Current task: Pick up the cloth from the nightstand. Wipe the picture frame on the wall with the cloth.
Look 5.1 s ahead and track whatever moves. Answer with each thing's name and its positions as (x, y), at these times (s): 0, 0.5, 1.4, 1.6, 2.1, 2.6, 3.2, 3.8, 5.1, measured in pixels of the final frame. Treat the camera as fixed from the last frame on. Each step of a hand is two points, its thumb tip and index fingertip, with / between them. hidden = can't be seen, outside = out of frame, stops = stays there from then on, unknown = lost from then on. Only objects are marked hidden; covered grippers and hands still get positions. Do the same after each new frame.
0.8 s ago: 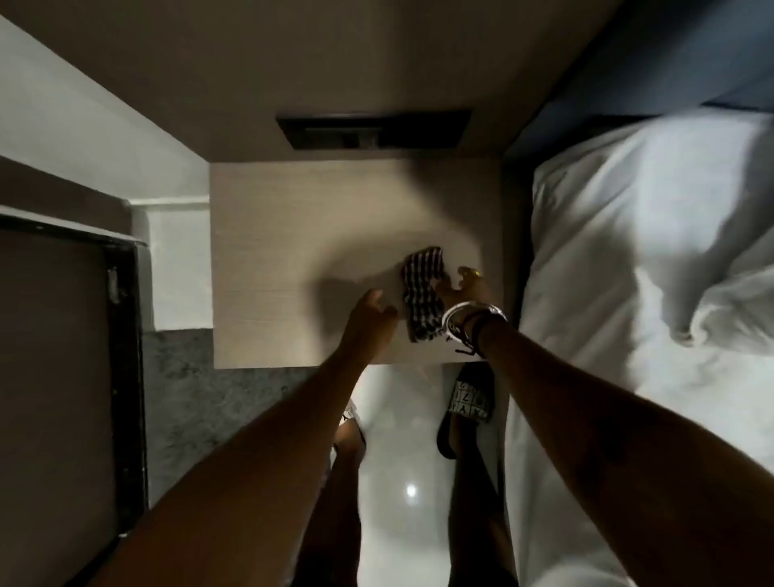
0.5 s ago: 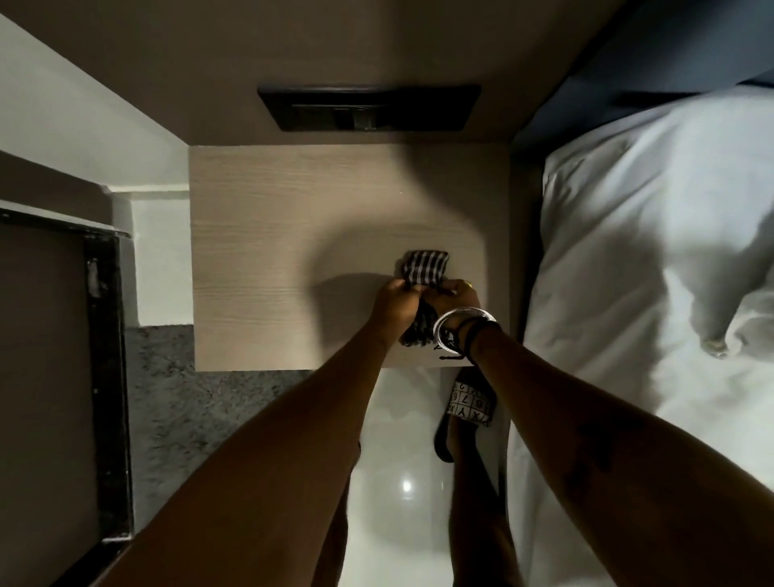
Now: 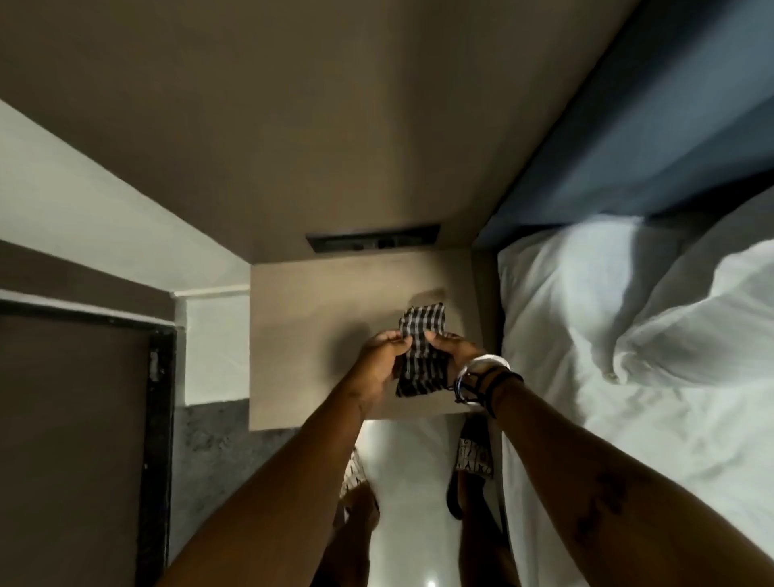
black-and-white checkered cloth: (421, 350) (546, 153) hidden hidden hidden hidden hidden hidden hidden
left hand: (410, 344)/(414, 341) (523, 107)/(529, 112) unknown
right hand: (425, 338)/(412, 343) (582, 117)/(541, 114) unknown

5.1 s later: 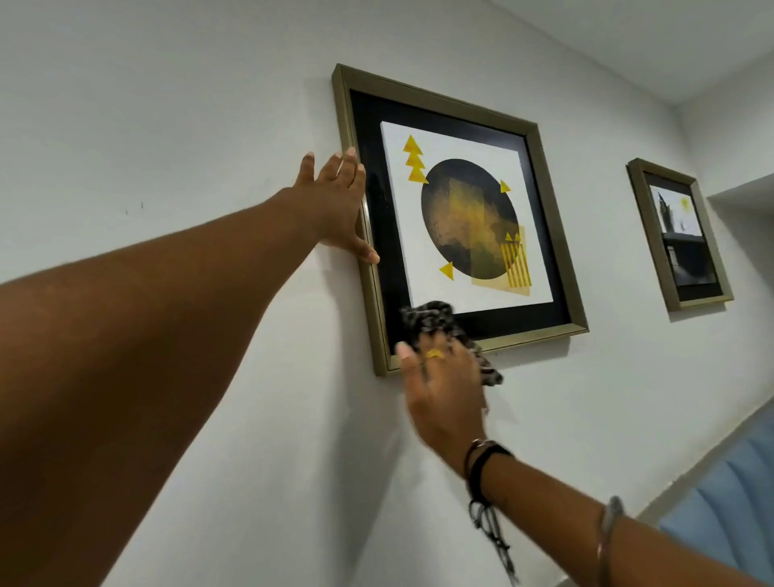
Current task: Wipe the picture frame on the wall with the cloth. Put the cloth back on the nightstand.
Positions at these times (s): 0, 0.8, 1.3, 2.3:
black-and-white checkered cloth: (445, 332) (384, 171) (383, 189) outside
left hand: (377, 258)/(360, 162) (333, 235)/(356, 160) (353, 237)/(358, 164) unknown
right hand: (404, 345)/(412, 340) (358, 203)/(361, 195) (360, 231)/(365, 205) outside

